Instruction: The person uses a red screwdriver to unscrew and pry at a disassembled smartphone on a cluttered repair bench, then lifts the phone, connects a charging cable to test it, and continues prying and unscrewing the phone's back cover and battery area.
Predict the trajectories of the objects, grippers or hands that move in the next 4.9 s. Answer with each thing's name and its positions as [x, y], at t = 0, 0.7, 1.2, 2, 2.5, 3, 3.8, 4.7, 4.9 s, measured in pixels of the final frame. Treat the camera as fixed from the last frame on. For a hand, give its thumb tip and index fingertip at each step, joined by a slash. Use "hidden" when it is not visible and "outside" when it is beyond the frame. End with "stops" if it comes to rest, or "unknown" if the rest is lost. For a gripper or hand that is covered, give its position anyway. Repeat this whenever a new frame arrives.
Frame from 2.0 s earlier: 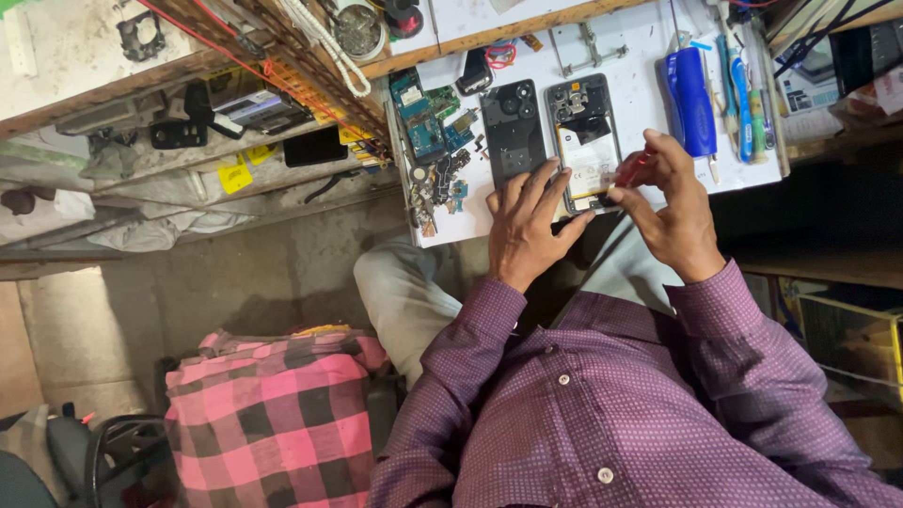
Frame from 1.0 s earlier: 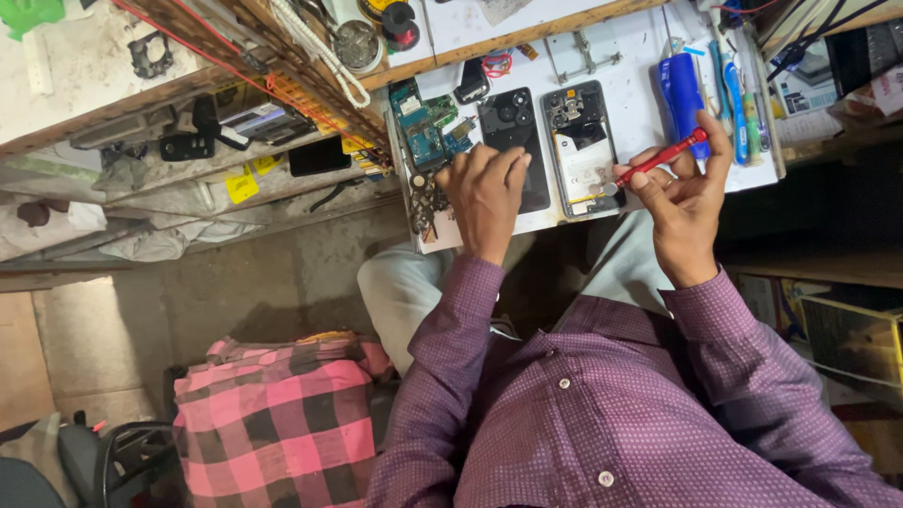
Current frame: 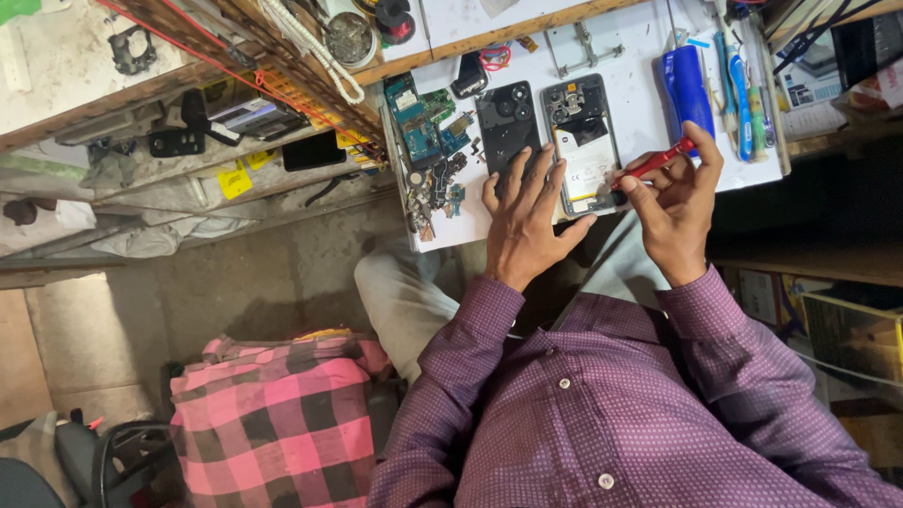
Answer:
red precision screwdriver: [652, 165] [621, 177] [615, 177] [623, 170] stops
right hand: [626, 183]/[686, 134] [613, 189]/[624, 153] [605, 190]/[619, 156] [613, 182]/[632, 146] [610, 179]/[628, 136] [612, 187]/[631, 131] [614, 182]/[636, 126] stops

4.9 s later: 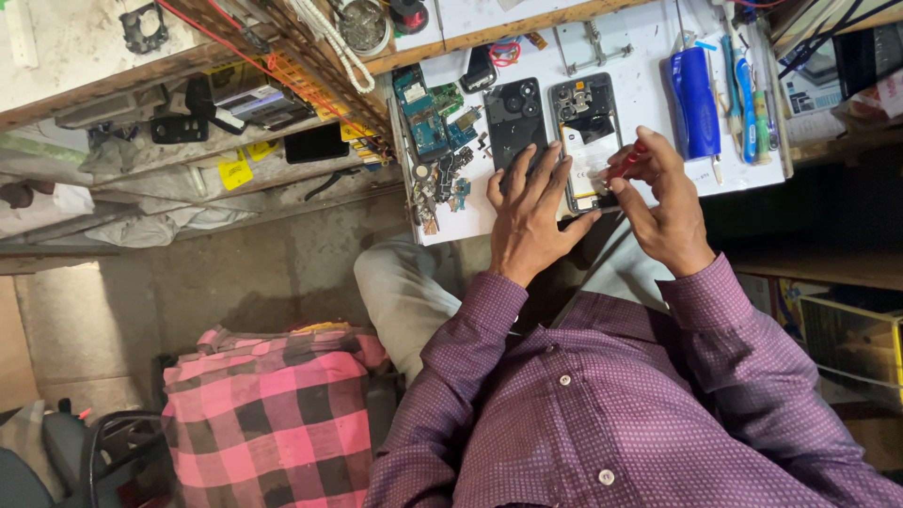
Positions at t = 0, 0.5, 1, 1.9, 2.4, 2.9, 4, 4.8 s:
red precision screwdriver: [625, 165] [634, 160] [646, 154] [645, 171] [624, 184] [599, 191] [618, 183] [619, 175]
left hand: [596, 215]/[566, 160] [597, 217]/[570, 160] [584, 206]/[585, 197] [585, 216]/[563, 165] stops
right hand: [614, 185]/[641, 126] [620, 180]/[660, 121] [626, 176]/[685, 115] [623, 190]/[677, 137] [612, 202]/[642, 151] [599, 201]/[600, 175] [606, 193]/[622, 163] [613, 191]/[626, 145]

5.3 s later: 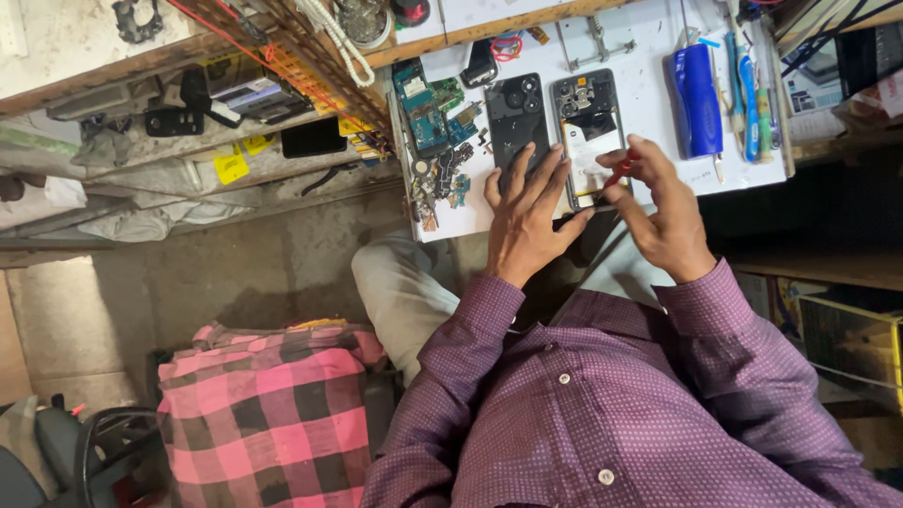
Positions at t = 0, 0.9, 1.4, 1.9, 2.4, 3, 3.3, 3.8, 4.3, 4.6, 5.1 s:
red precision screwdriver: [619, 171] [622, 172] [621, 170] [648, 159] [653, 156] [651, 160] [644, 165] [628, 169] [598, 190] [602, 182] [602, 176]
left hand: [588, 213]/[564, 163] [588, 212]/[564, 162] [588, 213]/[567, 160] [587, 213]/[574, 166] [574, 198]/[568, 193] [533, 170]/[526, 164] [558, 195]/[544, 156] [582, 217]/[559, 163] stops
right hand: [611, 195]/[631, 140] [612, 189]/[638, 134] [612, 192]/[638, 131] [630, 179]/[685, 121] [635, 174]/[701, 120] [629, 179]/[693, 128] [620, 185]/[681, 133] [604, 191]/[658, 140] [593, 205]/[612, 166] [592, 193]/[616, 154] [592, 194]/[609, 152]

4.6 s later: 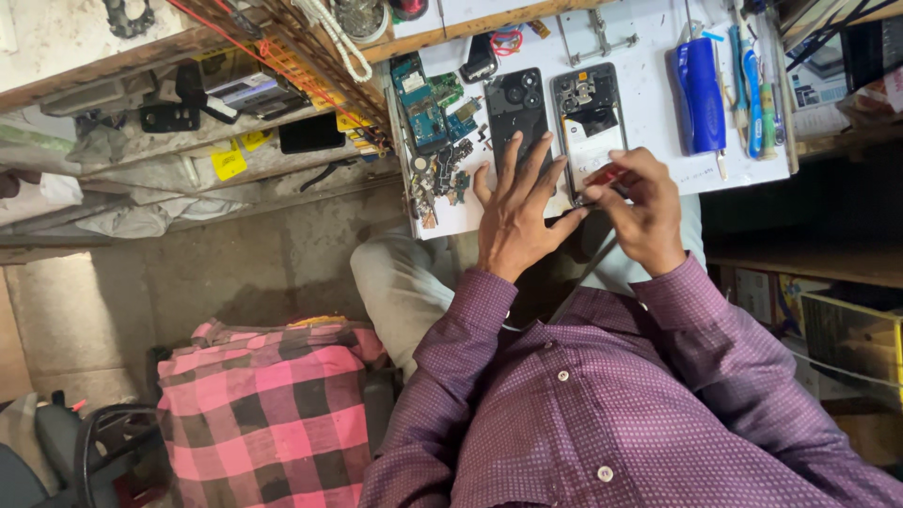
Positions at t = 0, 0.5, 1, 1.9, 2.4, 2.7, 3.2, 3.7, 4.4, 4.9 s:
red precision screwdriver: [602, 178] [602, 172] [598, 174] [601, 170] [594, 166] [593, 166] [593, 169] [636, 151] [629, 156] [627, 157]
right hand: [592, 189]/[617, 150] [593, 190]/[610, 148] [584, 192]/[597, 156] [590, 182]/[605, 144] [595, 180]/[598, 140] [588, 194]/[595, 143] [585, 186]/[595, 140] [619, 168]/[667, 114] [614, 173]/[658, 118] [613, 172]/[655, 118]

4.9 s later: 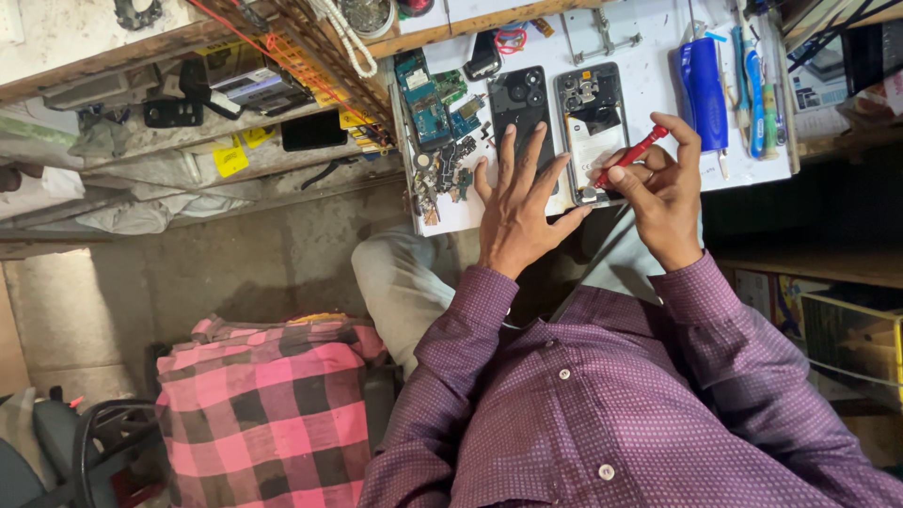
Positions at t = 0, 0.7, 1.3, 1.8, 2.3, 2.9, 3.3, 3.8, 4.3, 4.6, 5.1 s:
red precision screwdriver: [629, 157] [602, 176] [594, 173] [594, 168] [633, 156] [626, 160] [598, 184] [602, 170] [604, 164] [599, 160] [594, 160]
right hand: [615, 171]/[657, 118] [598, 192]/[613, 152] [597, 182]/[594, 147] [589, 195]/[597, 144] [609, 175]/[666, 122] [606, 180]/[657, 129] [596, 195]/[604, 162] [595, 182]/[604, 150] [590, 174]/[605, 138] [597, 170]/[606, 133] [595, 169]/[597, 131]

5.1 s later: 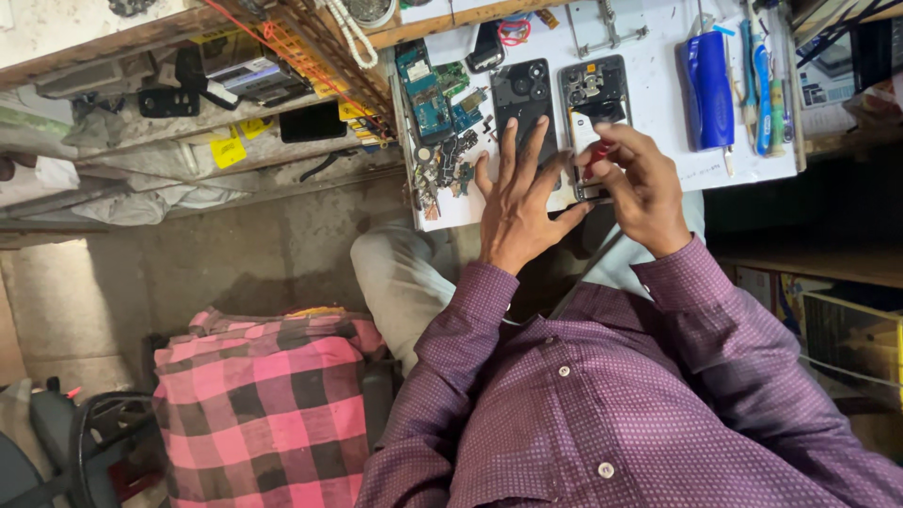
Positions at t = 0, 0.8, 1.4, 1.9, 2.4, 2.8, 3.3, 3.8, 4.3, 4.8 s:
red precision screwdriver: [597, 155] [596, 153] [595, 154] [640, 149] [642, 149] [652, 147] [638, 160] [637, 157] [627, 150] [631, 149]
left hand: [587, 210]/[567, 157] [584, 210]/[569, 151] [587, 208]/[567, 157] [591, 208]/[570, 155] [567, 202]/[570, 181] [564, 179]/[561, 176] [544, 164]/[539, 157] [572, 211]/[572, 185] stops
right hand: [597, 164]/[600, 126] [590, 179]/[599, 129] [594, 171]/[601, 121] [624, 162]/[672, 113] [626, 160]/[676, 106] [635, 157]/[690, 112] [620, 172]/[666, 121] [622, 168]/[666, 118] [603, 171]/[642, 112] [608, 166]/[656, 112]

